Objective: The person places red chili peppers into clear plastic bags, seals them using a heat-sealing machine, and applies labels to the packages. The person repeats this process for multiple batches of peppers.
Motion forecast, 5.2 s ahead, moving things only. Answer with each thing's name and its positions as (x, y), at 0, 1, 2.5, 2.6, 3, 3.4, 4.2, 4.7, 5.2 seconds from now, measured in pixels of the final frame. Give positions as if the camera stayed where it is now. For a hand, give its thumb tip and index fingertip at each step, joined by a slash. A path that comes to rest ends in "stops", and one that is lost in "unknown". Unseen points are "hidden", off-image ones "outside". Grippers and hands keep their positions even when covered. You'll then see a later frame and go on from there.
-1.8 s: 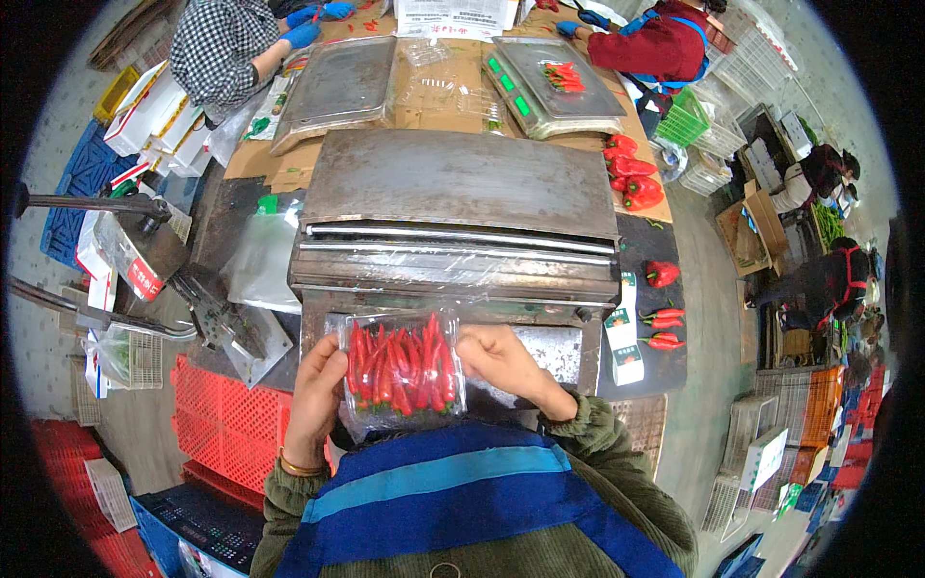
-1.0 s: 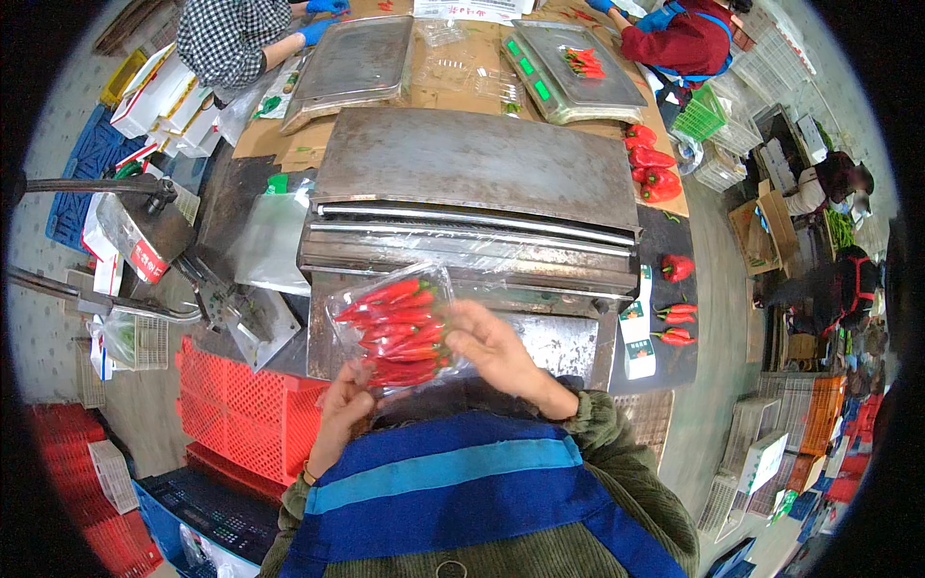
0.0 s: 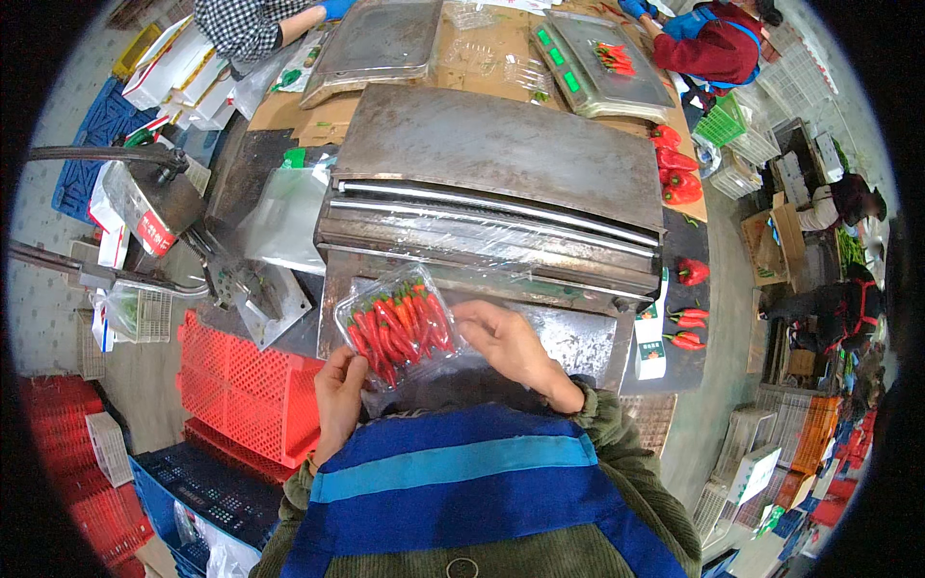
strip of green and white labels: (650, 329) (670, 279) (564, 303) (560, 304) (497, 337) (506, 331) (484, 358) (485, 373) (483, 401)
green and white label sticker: hidden hidden hidden hidden hidden hidden (479, 345) (476, 340) (517, 358)
left hand: (362, 358)/(368, 355) (369, 363)/(383, 366) (495, 290)/(511, 261) (487, 291)/(503, 261) (454, 312)/(468, 296) (472, 338)/(471, 272) (481, 326)/(489, 284) (499, 342)/(478, 315) (488, 351)/(485, 341)
right hand: (461, 328)/(455, 313) (658, 285)/(649, 281) (500, 385)/(508, 371) (501, 384)/(508, 369) (566, 305)/(562, 243) (563, 287)/(561, 223) (514, 332)/(508, 274) (507, 329)/(503, 305) (567, 344)/(573, 330)

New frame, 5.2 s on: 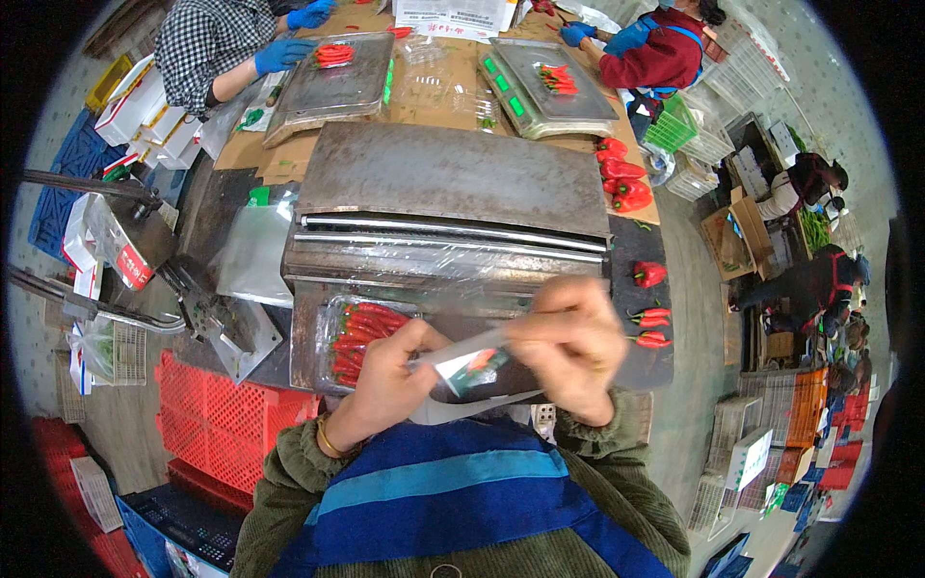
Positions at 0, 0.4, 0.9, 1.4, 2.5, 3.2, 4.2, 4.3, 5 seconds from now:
clear tray of red chili peppers: (367, 341) (367, 341) (367, 341) (367, 341) (367, 341) (367, 341) (378, 346) (368, 361) (243, 463)
strip of green and white labels: (448, 409) (215, 507) (247, 467) (327, 421) (359, 441) (413, 413) (361, 430) (340, 437) (314, 467)
green and white label sticker: (470, 360) (575, 271) (423, 364) (377, 360) (375, 355) (377, 353) (384, 350) (376, 365) (243, 460)
left hand: (449, 363)/(444, 353) (91, 470)/(111, 484) (169, 452)/(175, 447) (330, 421)/(311, 371) (351, 436)/(351, 409) (381, 403)/(377, 363) (340, 393)/(345, 384) (334, 398)/(339, 398) (241, 479)/(246, 472)
right hand: (516, 342)/(519, 328) (625, 289)/(605, 265) (457, 355)/(447, 349) (406, 365)/(396, 352) (396, 343)/(388, 334) (404, 343)/(399, 330) (426, 338)/(433, 340) (411, 346)/(415, 346) (361, 410)/(344, 388)

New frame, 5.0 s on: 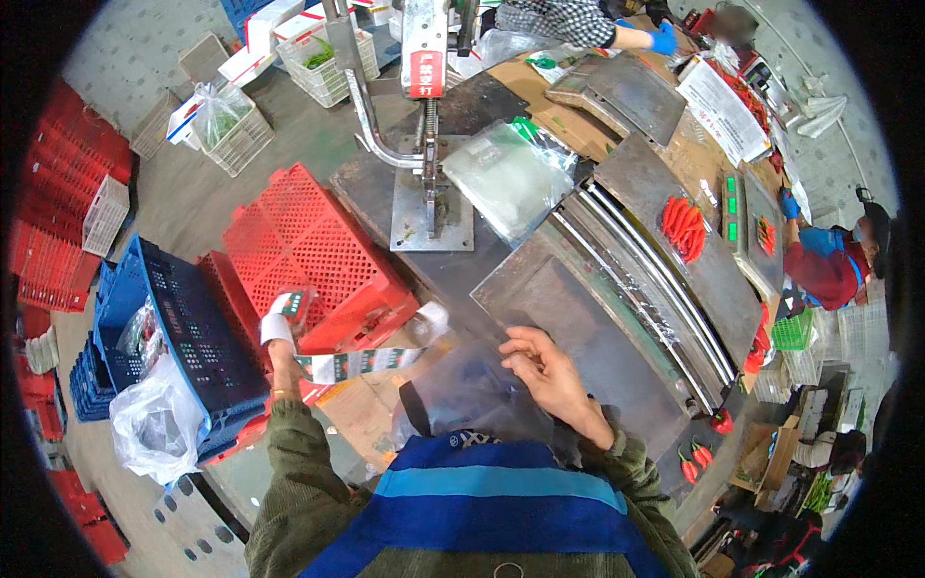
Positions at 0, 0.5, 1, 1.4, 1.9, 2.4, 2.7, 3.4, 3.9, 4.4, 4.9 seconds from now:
strip of green and white labels: (354, 363) (312, 299) (462, 207) (530, 148) (456, 177) (449, 223) (516, 179) (522, 168) stops
left hand: (277, 319)/(285, 316) (286, 251)/(287, 253) (469, 111)/(462, 111) (548, 27)/(541, 23) (482, 87)/(479, 80) (497, 164)/(488, 159) (527, 54)/(526, 63) (444, 260)/(429, 253) (576, 194)/(578, 193) (670, 187)/(649, 196) (681, 218)/(666, 216)
right hand: (512, 360)/(510, 332) (523, 368)/(521, 345) (542, 361)/(539, 342) (588, 361)/(586, 343) (596, 355)/(597, 339) (596, 357)/(597, 341) (595, 357)/(595, 341) (591, 358)/(592, 339) (683, 314)/(683, 296) (718, 274)/(704, 265) (719, 292)/(712, 283)

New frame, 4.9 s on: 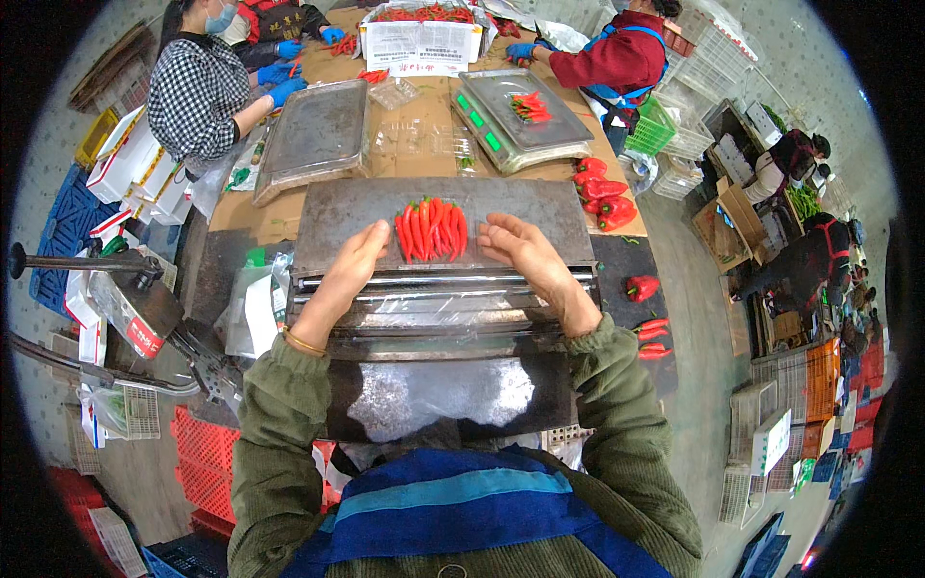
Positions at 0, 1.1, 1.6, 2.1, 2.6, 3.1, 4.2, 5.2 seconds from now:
clear tray of red chili peppers: (431, 231) (431, 231) (431, 231) (431, 231) (431, 231) (429, 233) (422, 406) (418, 396)
sheet of clear cling film: (445, 312) (424, 350) (429, 301) (437, 238) (434, 244) (437, 241) (428, 377) (418, 389)
left hand: (382, 226)/(386, 225) (358, 344)/(347, 365) (316, 299)/(302, 336) (372, 180)/(379, 190) (414, 198)/(416, 202) (399, 197)/(382, 203) (364, 370)/(353, 353) (375, 355)/(373, 366)
right hand: (493, 228)/(488, 221) (492, 360)/(492, 368) (558, 319)/(548, 337) (490, 189)/(483, 192) (457, 200)/(459, 204) (455, 201)/(469, 206) (464, 368)/(468, 365) (458, 351)/(459, 341)

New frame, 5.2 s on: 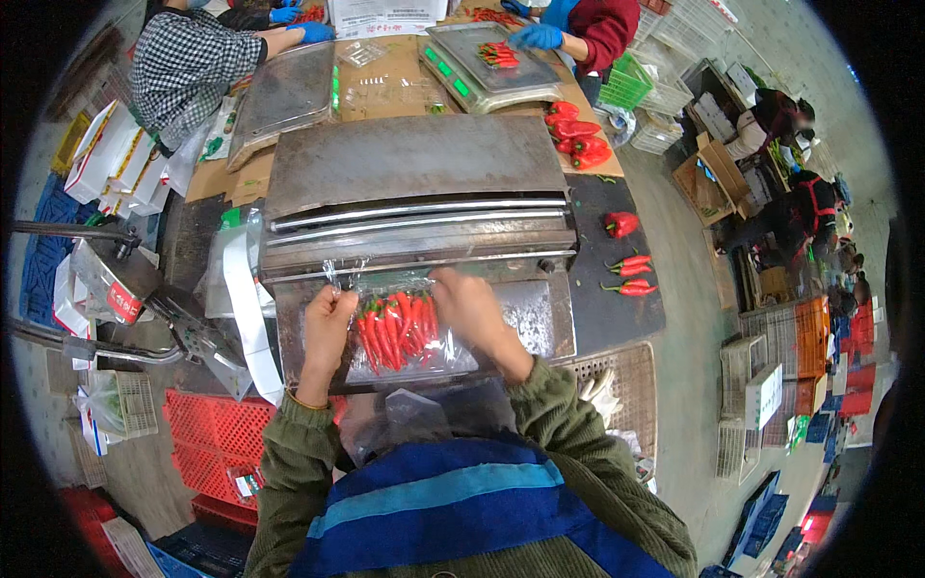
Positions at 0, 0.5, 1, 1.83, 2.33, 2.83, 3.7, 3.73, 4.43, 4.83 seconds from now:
clear tray of red chili peppers: (395, 329) (356, 399) (364, 413) (375, 388) (380, 389) (380, 386) (377, 386) stops
sheet of clear cling film: (393, 321) (360, 402) (377, 404) (397, 371) (392, 379) stops
left hand: (351, 295)/(349, 307) (318, 360)/(312, 372) (349, 336)/(375, 358) (375, 334)/(397, 348) (368, 336)/(391, 352) (372, 334)/(397, 349) (366, 333)/(392, 345) (367, 334)/(392, 345) (363, 330)/(393, 340) (354, 338)/(386, 351)
right hand: (433, 283)/(434, 274) (394, 361)/(391, 368) (373, 347)/(367, 354) (393, 305)/(398, 313) (412, 329)/(407, 343) (418, 329)/(404, 324) (410, 316)/(407, 323) (408, 327)/(406, 335) (417, 319)/(416, 329) (402, 316)/(414, 334)

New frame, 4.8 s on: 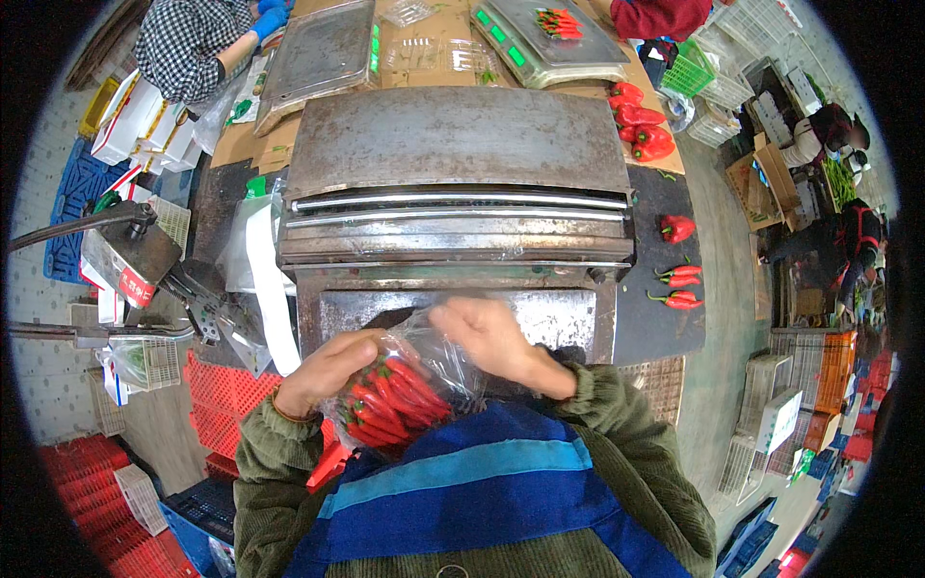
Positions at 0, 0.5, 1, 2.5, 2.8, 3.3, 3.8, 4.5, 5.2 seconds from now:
clear tray of red chili peppers: (393, 397) (391, 400) (390, 400) (401, 399) (405, 363) (374, 244) (358, 228) (353, 379) (385, 396)
sheet of clear cling film: (412, 379) (399, 392) (395, 395) (404, 394) (408, 362) (377, 242) (362, 226) (358, 377) (395, 388)
left hand: (376, 343)/(411, 355) (371, 342)/(403, 352) (366, 342)/(393, 323) (398, 338)/(409, 320) (327, 264)/(383, 268) (336, 256)/(372, 245) (320, 259)/(374, 235) (333, 352)/(362, 333) (384, 356)/(409, 365)
right hand: (432, 317)/(444, 334) (416, 336)/(422, 360) (448, 382)/(445, 386) (412, 353)/(453, 369) (419, 284)/(435, 315) (423, 220)/(415, 268) (360, 321)/(384, 334) (441, 307)/(428, 334) (443, 325)/(452, 343)

